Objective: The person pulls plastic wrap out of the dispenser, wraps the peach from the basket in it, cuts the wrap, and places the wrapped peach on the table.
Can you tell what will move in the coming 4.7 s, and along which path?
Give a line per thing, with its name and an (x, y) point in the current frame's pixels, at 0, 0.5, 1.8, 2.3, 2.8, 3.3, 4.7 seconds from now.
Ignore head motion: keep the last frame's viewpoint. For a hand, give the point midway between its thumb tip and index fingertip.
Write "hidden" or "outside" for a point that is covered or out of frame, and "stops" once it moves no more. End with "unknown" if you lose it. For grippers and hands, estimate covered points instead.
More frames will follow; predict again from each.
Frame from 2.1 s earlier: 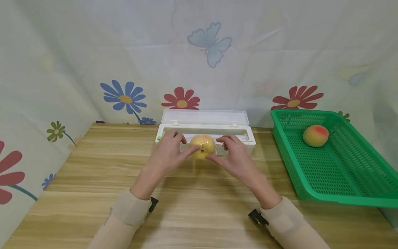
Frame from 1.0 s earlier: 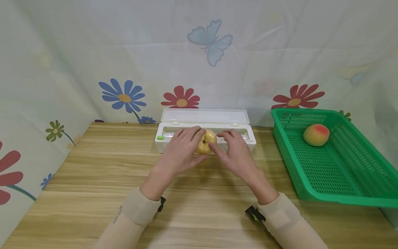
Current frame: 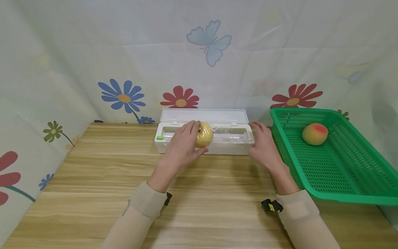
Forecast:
yellow-red peach: (203, 135) (203, 135) (203, 138) (203, 140) (203, 144) (203, 151) (205, 170)
clear plastic wrap sheet: (215, 133) (215, 134) (217, 137) (217, 139) (218, 142) (219, 149) (220, 161)
left hand: (206, 137) (208, 136) (208, 139) (208, 142) (208, 146) (208, 152) (211, 170)
right hand: (253, 135) (244, 139) (241, 139) stops

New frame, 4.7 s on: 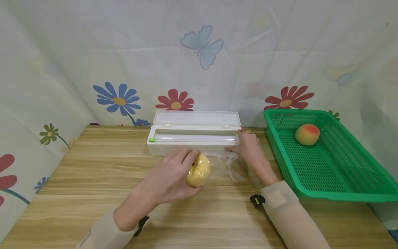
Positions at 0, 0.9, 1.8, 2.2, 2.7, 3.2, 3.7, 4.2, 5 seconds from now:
yellow-red peach: (198, 170) (198, 185) (198, 190) (199, 188) (198, 184) (198, 181) (198, 177) (197, 172) (196, 166)
clear plastic wrap sheet: (213, 161) (210, 169) (201, 163) (200, 165) (199, 164) (201, 163) (203, 159) (206, 162) (210, 162)
left hand: (204, 170) (205, 185) (205, 190) (205, 188) (204, 183) (205, 178) (205, 173) (204, 167) (202, 166)

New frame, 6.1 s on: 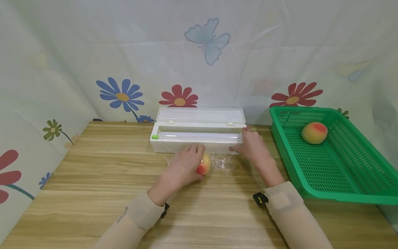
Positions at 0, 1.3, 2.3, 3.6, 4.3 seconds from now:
yellow-red peach: (201, 164) (198, 165) (198, 171) (197, 197) (200, 204)
clear plastic wrap sheet: (216, 160) (215, 158) (217, 160) (213, 175) (209, 176)
left hand: (207, 165) (203, 164) (204, 170) (204, 194) (205, 202)

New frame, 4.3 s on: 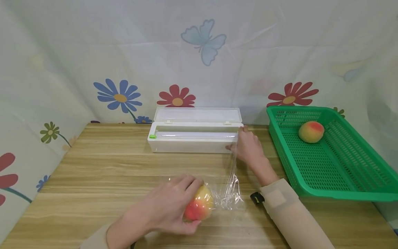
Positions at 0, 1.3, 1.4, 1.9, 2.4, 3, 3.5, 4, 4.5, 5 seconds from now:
yellow-red peach: (198, 203) (200, 198) (200, 198) (197, 193) (197, 191) (196, 190) (197, 190) (196, 182) (198, 178) (197, 173)
clear plastic wrap sheet: (206, 175) (197, 167) (196, 167) (195, 168) (196, 166) (195, 166) (194, 162) (194, 157) (194, 154) (195, 152)
left hand: (204, 201) (207, 193) (205, 193) (183, 191) (175, 186) (178, 183) (196, 186) (197, 182) (200, 179) (198, 171)
right hand: (236, 136) (230, 150) (222, 167) (228, 194) (235, 187) (225, 184) (204, 190) (203, 177) (204, 172) (204, 171)

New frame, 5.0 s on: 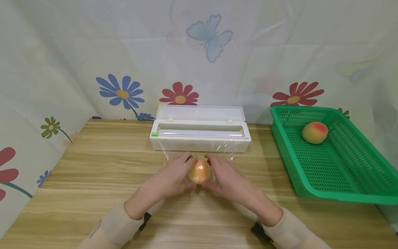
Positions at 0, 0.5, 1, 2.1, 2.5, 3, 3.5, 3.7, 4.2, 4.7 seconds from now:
yellow-red peach: (200, 172) (200, 166) (200, 164) (196, 164) stops
clear plastic wrap sheet: (200, 152) (200, 150) (200, 150) (185, 160) stops
left hand: (200, 170) (200, 167) (201, 161) (187, 144) (163, 132) stops
right hand: (207, 170) (208, 167) (207, 162) (207, 160) (206, 147) (189, 136) (172, 136) (167, 137) stops

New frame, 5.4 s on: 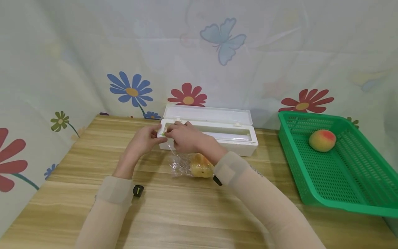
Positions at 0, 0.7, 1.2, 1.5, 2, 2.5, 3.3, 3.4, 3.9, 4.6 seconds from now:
small green slide cutter: (165, 133) (173, 135) (177, 135) (179, 135) (182, 136) hidden hidden hidden hidden hidden
right hand: (174, 138) (181, 139) (185, 139) (187, 139) (190, 141) (186, 140) (197, 142) (199, 142) (206, 142) (223, 145)

